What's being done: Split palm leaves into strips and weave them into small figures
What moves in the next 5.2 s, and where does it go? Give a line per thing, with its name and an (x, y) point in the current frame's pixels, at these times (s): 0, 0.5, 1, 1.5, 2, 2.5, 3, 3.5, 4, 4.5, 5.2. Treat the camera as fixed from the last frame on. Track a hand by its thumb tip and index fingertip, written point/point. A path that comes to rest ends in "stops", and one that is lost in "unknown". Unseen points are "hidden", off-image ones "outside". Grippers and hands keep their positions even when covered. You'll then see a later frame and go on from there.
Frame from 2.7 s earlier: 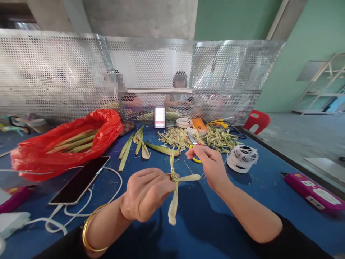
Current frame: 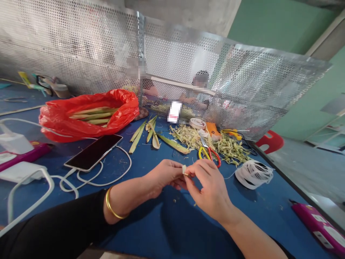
woven palm leaf figure: (184, 171) (186, 164) (187, 166) (190, 168) (185, 161) (187, 168) (186, 159) (189, 164) (187, 167) (188, 170) (188, 172)
left hand: (191, 174)/(190, 179) (191, 168)/(193, 168) (189, 171)/(195, 166) (189, 166)/(192, 163) (187, 160)/(185, 159) (192, 170)/(191, 169) (191, 161)/(190, 162) (192, 167)/(191, 168) (191, 169)/(190, 168) (190, 172)/(192, 173) (188, 175)/(192, 178)
right hand: (190, 175)/(187, 178) (188, 177)/(184, 175) (187, 173)/(183, 176) (196, 167)/(198, 173) (194, 166)/(186, 165) (192, 165)/(192, 170) (198, 160)/(194, 157) (194, 164)/(190, 167) (191, 165)/(192, 171) (191, 165)/(193, 170) (187, 167)/(191, 168)

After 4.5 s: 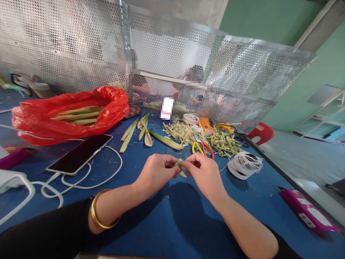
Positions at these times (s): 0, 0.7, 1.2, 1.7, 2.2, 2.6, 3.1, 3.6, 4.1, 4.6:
woven palm leaf figure: (180, 166) (180, 169) (180, 171) (180, 168) (180, 174) (180, 177) (181, 177) (185, 181) (185, 183) (178, 171)
left hand: (181, 168)/(184, 169) (180, 172)/(184, 174) (180, 174)/(180, 173) (180, 171)/(180, 171) (177, 177)/(178, 166) (177, 181)/(181, 168) (182, 181)/(182, 179) (189, 187)/(184, 194) (193, 178)/(186, 189) (186, 168)/(183, 174)
right hand: (183, 161)/(185, 167) (178, 163)/(182, 165) (179, 166)/(182, 166) (182, 167)/(182, 160) (180, 173)/(180, 172) (180, 168)/(183, 174) (182, 167)/(184, 172) (183, 161)/(186, 168) stops

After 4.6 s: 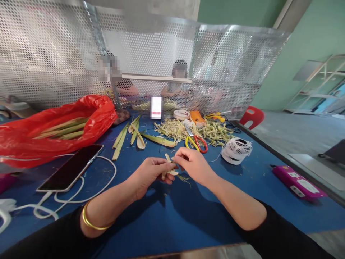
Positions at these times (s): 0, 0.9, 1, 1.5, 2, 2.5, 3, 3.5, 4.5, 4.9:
woven palm leaf figure: (171, 169) (165, 155) (164, 156) (166, 155) (163, 157) (166, 158) (165, 155) (165, 156) (173, 164) (177, 173)
left hand: (178, 164)/(176, 171) (170, 153)/(171, 164) (170, 151)/(171, 162) (167, 149)/(170, 157) (164, 147)/(168, 154) (169, 149)/(166, 166) (165, 147)/(160, 163) (166, 148)/(167, 160) (176, 158)/(179, 166) (179, 170)/(179, 180)
right hand: (174, 157)/(177, 163) (163, 166)/(162, 172) (164, 169)/(165, 177) (164, 167)/(164, 177) (163, 171)/(165, 182) (174, 158)/(176, 162) (174, 157)/(174, 158) (173, 157)/(175, 163) (183, 144)/(179, 144) (172, 161)/(174, 164)

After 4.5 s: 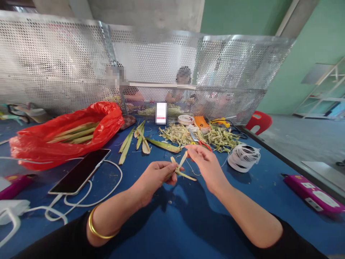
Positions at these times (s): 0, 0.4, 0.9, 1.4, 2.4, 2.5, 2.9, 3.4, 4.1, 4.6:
woven palm leaf figure: (178, 170) (182, 179) (179, 172) (171, 162) (172, 162) (172, 164) (173, 159) (175, 164) stops
left hand: (181, 164)/(184, 173) (185, 177)/(184, 186) (184, 169)/(180, 180) (177, 161)/(175, 167) (177, 164)/(175, 161) (177, 166)/(174, 161) (174, 163)/(172, 157) (174, 162)/(177, 162) (179, 165)/(174, 167) (176, 160)/(176, 166)
right hand: (188, 150)/(184, 150) (178, 167)/(179, 170) (183, 158)/(182, 157) (180, 167)/(184, 175) (171, 178)/(174, 188) (170, 181)/(174, 190) (188, 156)/(190, 149) (178, 167)/(178, 169) (178, 167)/(178, 170) (180, 164)/(175, 162)

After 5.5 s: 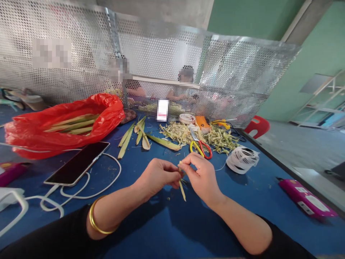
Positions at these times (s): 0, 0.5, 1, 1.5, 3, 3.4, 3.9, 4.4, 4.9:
woven palm leaf figure: (180, 178) (175, 161) (174, 159) (178, 164) (176, 182) stops
pale curved palm leaf strip: hidden hidden hidden hidden (193, 122) (201, 113) (199, 129) (214, 111) (199, 115)
left hand: (185, 175)/(183, 179) (177, 155)/(178, 163) (176, 158)/(174, 159) (182, 162)/(180, 165) (155, 179)/(162, 178) (157, 180)/(163, 180) stops
right hand: (181, 164)/(182, 172) (190, 154)/(191, 164) (179, 166)/(183, 177) (178, 165)/(176, 169) (197, 121)/(194, 122) (203, 116)/(201, 117) (198, 130)/(200, 132) (212, 115)/(212, 116) (199, 117)/(201, 116)

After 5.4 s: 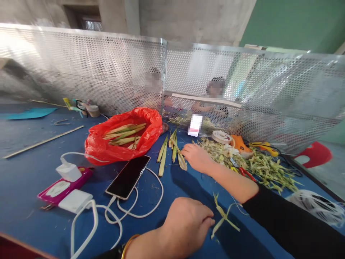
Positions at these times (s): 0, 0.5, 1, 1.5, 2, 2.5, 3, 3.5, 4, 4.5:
narrow yellow-green palm leaf strip: hidden (174, 144) (173, 144) (188, 149) (189, 181) (186, 171) (194, 172) stops
long green palm leaf: hidden hidden hidden hidden hidden hidden (121, 143) (165, 143) (232, 180) (237, 183)
left hand: (213, 221)/(214, 225) (215, 228)/(206, 234) (209, 222)/(207, 227) (200, 191)/(203, 194) (192, 174)/(191, 177) (184, 163)/(183, 167) (139, 143)/(136, 143) (167, 148)/(164, 152) (238, 197)/(226, 200) (234, 197)/(226, 199)
right hand: (185, 157)/(181, 155) (181, 149)/(177, 150) (174, 147)/(174, 148) (197, 156)/(201, 158) (208, 195)/(208, 199) (210, 210)/(207, 198) (222, 221)/(217, 214) (224, 221)/(218, 216) (229, 189)/(227, 194) (234, 187)/(236, 193)

